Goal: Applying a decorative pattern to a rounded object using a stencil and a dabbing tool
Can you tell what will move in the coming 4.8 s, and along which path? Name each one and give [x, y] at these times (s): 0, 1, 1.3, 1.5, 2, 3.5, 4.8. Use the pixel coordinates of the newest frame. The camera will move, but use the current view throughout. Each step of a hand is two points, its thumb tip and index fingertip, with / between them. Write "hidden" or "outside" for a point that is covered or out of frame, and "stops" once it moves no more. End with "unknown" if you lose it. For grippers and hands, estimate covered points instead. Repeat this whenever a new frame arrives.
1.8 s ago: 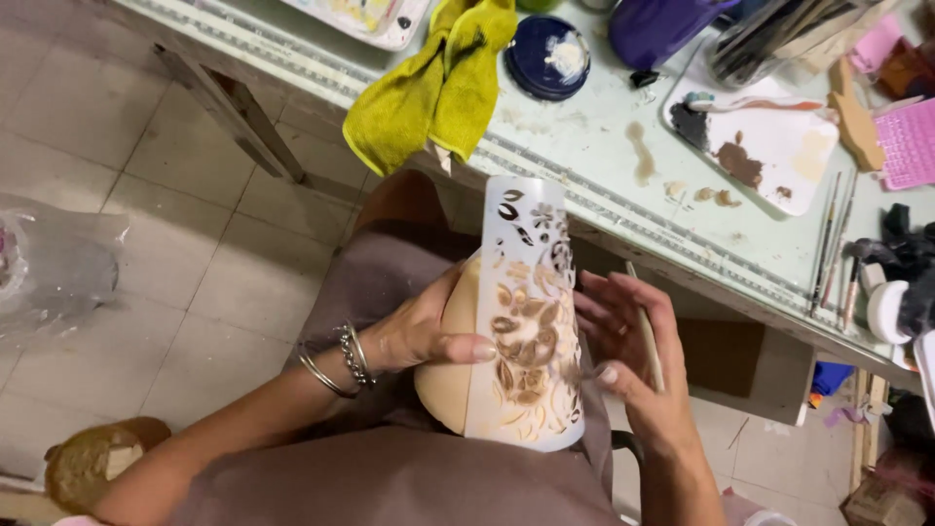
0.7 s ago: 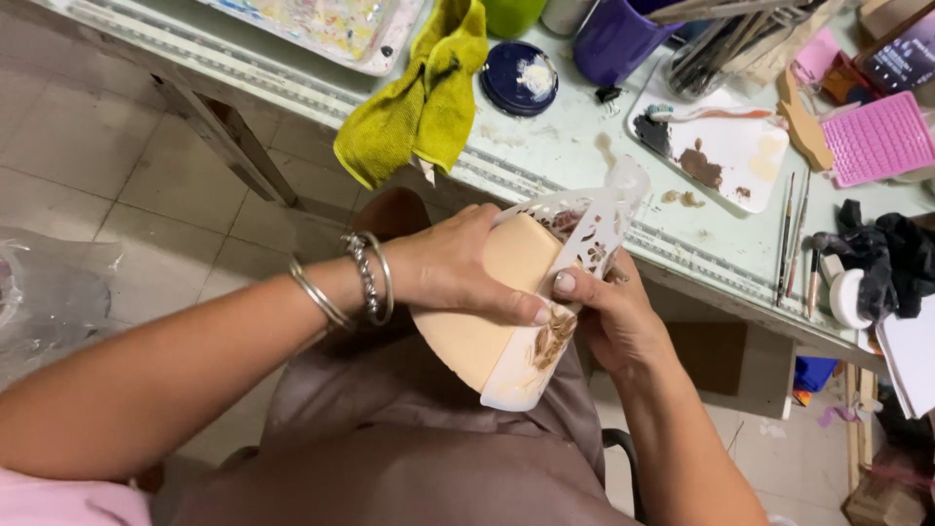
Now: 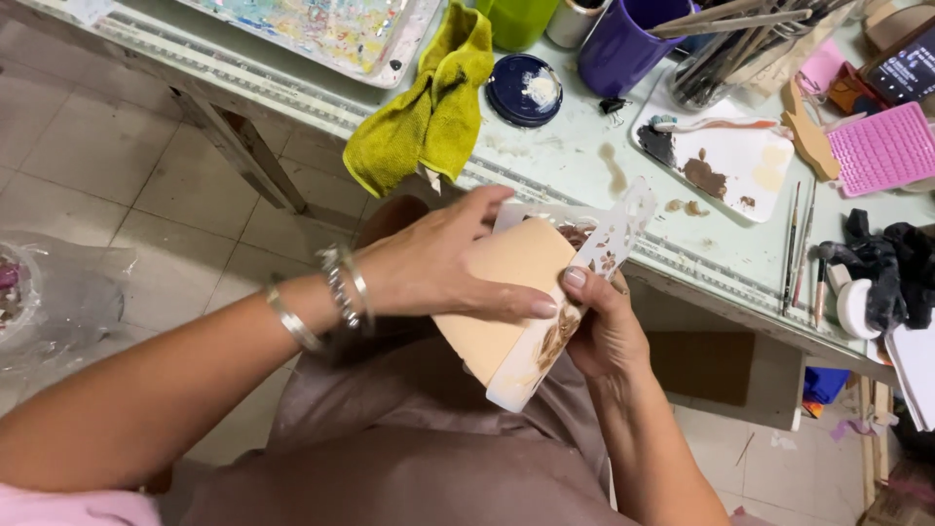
peach-colored flower pot: [508, 300] [553, 230] [497, 234] [473, 271] [486, 353] [490, 355] [485, 345]
white floral stencil sheet: [573, 295] [626, 263] [584, 265] [550, 266] [482, 320] [500, 323] [462, 319]
wooden-handled stencil brush: hidden hidden hidden hidden [516, 239] [577, 305] [606, 376]
left hand: [546, 321]/[503, 202] [380, 273]/[369, 236] [446, 369]/[354, 231] [476, 367]/[397, 156] [466, 351]/[460, 258] [490, 403]/[476, 301] [459, 394]/[454, 294]
right hand: [568, 271]/[561, 243] [651, 234]/[629, 177] [570, 259]/[609, 205] [512, 296]/[566, 191] [462, 361]/[494, 246] [528, 340]/[544, 268] [562, 372]/[594, 358]

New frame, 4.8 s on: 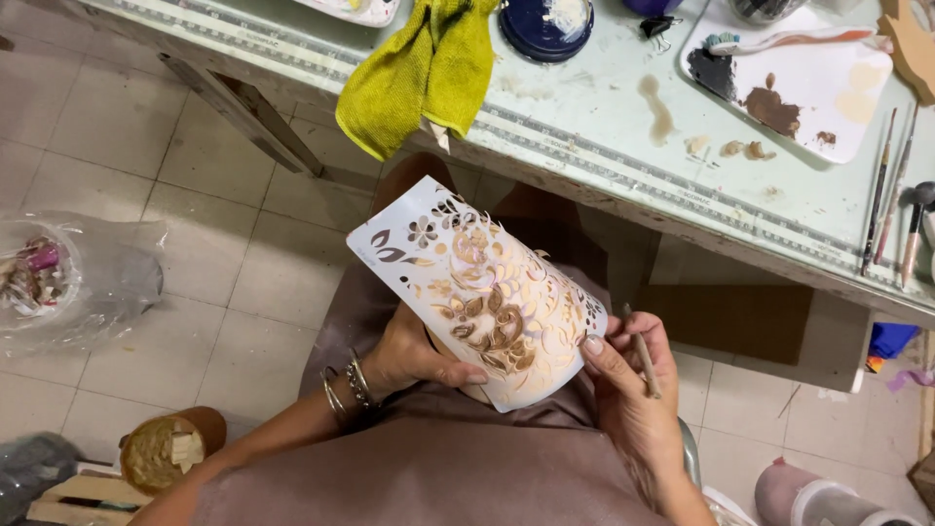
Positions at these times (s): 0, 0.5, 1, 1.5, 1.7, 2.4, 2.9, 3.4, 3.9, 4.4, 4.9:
white floral stencil sheet: [479, 295] [479, 296] [478, 294] [482, 296] [484, 296] [478, 288] [475, 279] [479, 281] [482, 281] [484, 286] [499, 285]
wooden-handled stencil brush: [641, 354] [642, 351] [613, 370] [608, 371] [609, 371] [618, 376] [623, 393] [616, 397] stops
left hand: [476, 379]/[470, 268] [476, 384]/[471, 269] [472, 382]/[474, 270] [467, 382]/[467, 270] [474, 380]/[470, 263] [470, 366]/[477, 260] [458, 354]/[467, 253] [453, 360]/[469, 247] [454, 353]/[474, 251] [455, 358]/[468, 246] [459, 353]/[488, 260]
right hand: [591, 349]/[627, 333] [594, 341]/[625, 333] [543, 378]/[583, 345] [544, 374]/[578, 346] [549, 376]/[581, 346] [549, 379]/[591, 351] [577, 376]/[564, 356] [580, 377]/[561, 361] [576, 383]/[567, 370] [574, 391]/[566, 374] [555, 390]/[550, 372]

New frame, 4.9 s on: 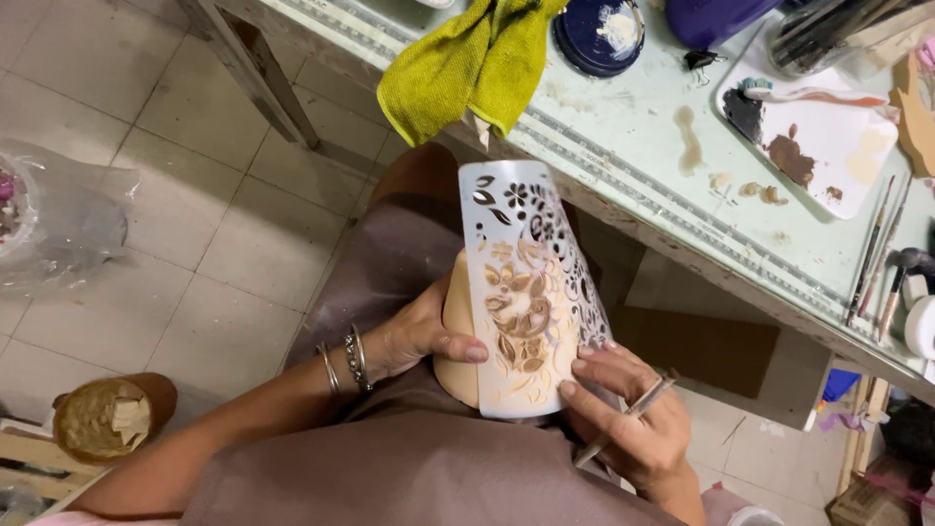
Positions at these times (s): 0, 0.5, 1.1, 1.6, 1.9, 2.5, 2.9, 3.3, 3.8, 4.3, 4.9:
right hand: [568, 402]/[565, 383] [576, 412]/[577, 393] [585, 399]/[600, 383] [588, 395]/[602, 383] [589, 398]/[603, 391] [577, 394]/[599, 389] [582, 390]/[598, 389] [578, 394]/[596, 390] [581, 391]/[599, 391] [576, 390]/[596, 390] [577, 393]/[592, 385]

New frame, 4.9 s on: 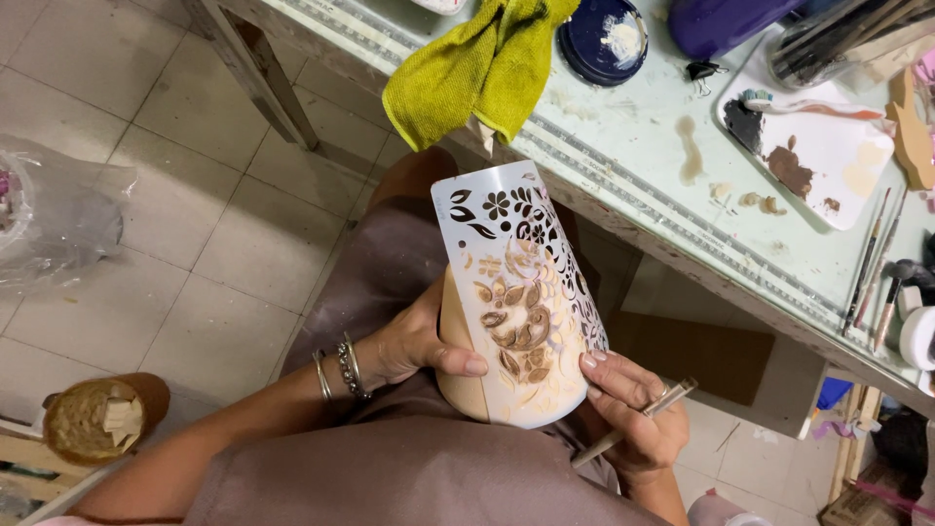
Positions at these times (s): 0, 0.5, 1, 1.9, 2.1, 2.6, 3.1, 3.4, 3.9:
wooden-handled stencil brush: [633, 424] [630, 420] [628, 404] [604, 386] [605, 386] [625, 369] [607, 374] [607, 374] [610, 365]
left hand: [475, 367]/[507, 260] [479, 365]/[502, 254] [487, 368]/[495, 258] [489, 363]/[478, 258] [490, 363]/[476, 261] [484, 375]/[491, 260] [486, 374]/[482, 260] [486, 375]/[483, 258] [486, 381]/[486, 254]
right hand: [578, 400]/[593, 392] [588, 406]/[586, 385] [555, 404]/[585, 367] [528, 383]/[571, 336] [528, 383]/[572, 338] [561, 364]/[593, 330] [562, 363]/[579, 325] [560, 365]/[578, 325] [532, 385]/[592, 311]

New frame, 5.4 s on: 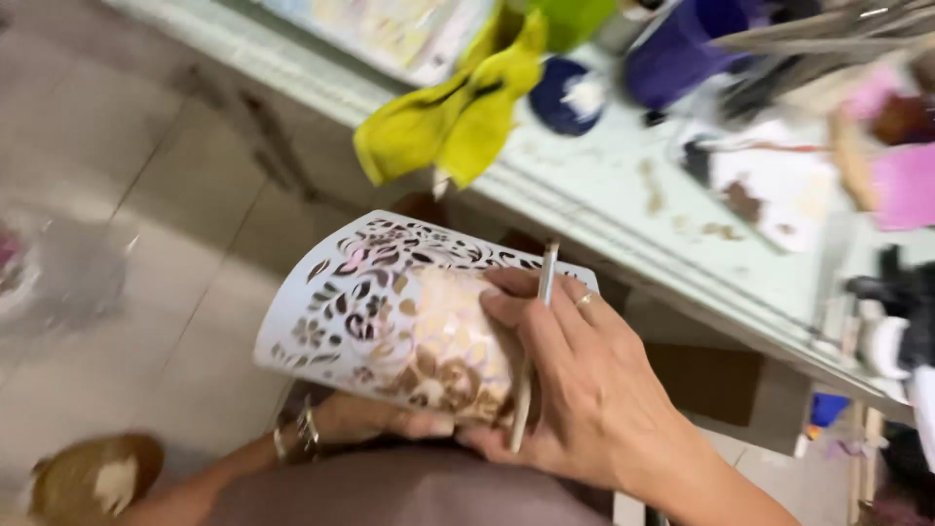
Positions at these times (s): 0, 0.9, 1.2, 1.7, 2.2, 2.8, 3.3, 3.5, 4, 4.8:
peach-colored flower pot: [475, 343] [621, 181] [633, 160] [640, 175] [693, 172] [710, 158] [781, 152] [781, 152] [781, 152] [678, 212]
white floral stencil sheet: [416, 321] [587, 152] [596, 138] [615, 148] [651, 189] [676, 183] [695, 170] [683, 250] [680, 378] [654, 391]
wooden-handled stencil brush: [533, 346] [704, 155] [671, 162] [681, 171] [743, 280] [818, 258] [801, 302] [820, 319] [745, 372] [825, 434]
left hand: [437, 430]/[474, 379] [605, 263]/[588, 201] [527, 337]/[536, 303] [632, 258]/[658, 87] [658, 246]/[669, 91] [674, 205]/[649, 86] [706, 209]/[746, 28] [735, 272]/[851, 162] [679, 368]/[661, 345] [730, 232]/[724, 176]
right hand: [457, 434]/[492, 302] [635, 258]/[673, 124] [639, 218]/[650, 140] [660, 251]/[665, 158] [735, 239]/[721, 220] [777, 220]/[802, 226] [750, 267]/[778, 277] [766, 296]/[787, 299] [724, 406]/[669, 364] [795, 419]/[782, 394]

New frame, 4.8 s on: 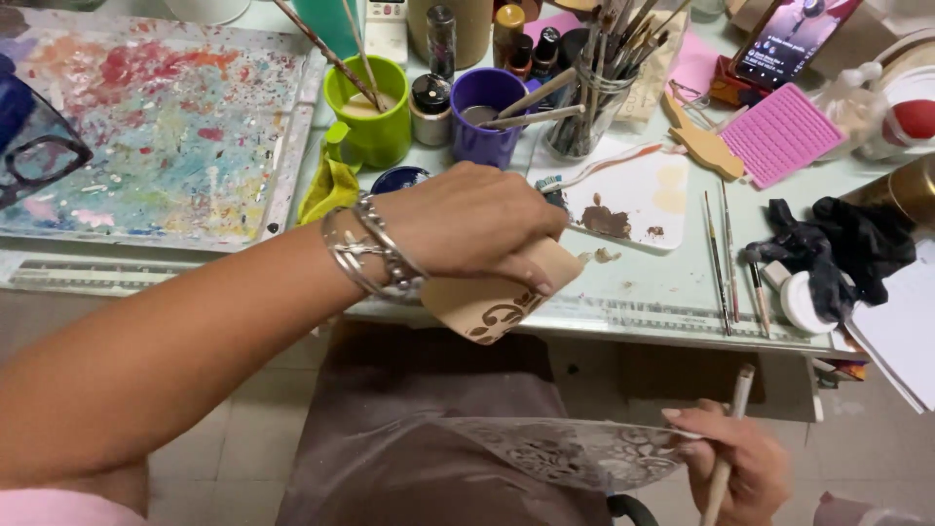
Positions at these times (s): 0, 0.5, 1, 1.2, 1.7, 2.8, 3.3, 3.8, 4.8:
peach-colored flower pot: [500, 289] [489, 283] [481, 274] stops
white floral stencil sheet: [562, 450] [514, 348] [458, 326] [455, 327] [463, 325] [474, 333] [475, 329] [476, 330] [474, 339]
wooden-handled stencil brush: [726, 446] [656, 325] [583, 276] [580, 275] [588, 304] [589, 310] [583, 308] [579, 302] [576, 305]
left hand: [548, 293]/[527, 244] [448, 264]/[465, 272] [416, 249]/[440, 244] [415, 252]/[431, 242] [416, 248]/[462, 249] [461, 292]/[469, 245] [459, 291]/[463, 243] [454, 306]/[462, 273] [456, 317]/[461, 293]
right hand: [692, 440]/[682, 412] [627, 304]/[612, 316] [543, 250]/[540, 273] [534, 251]/[533, 272] [552, 281]/[553, 295] [549, 290]/[554, 296] [543, 290]/[553, 302] [536, 292]/[547, 303] [530, 294]/[542, 301]

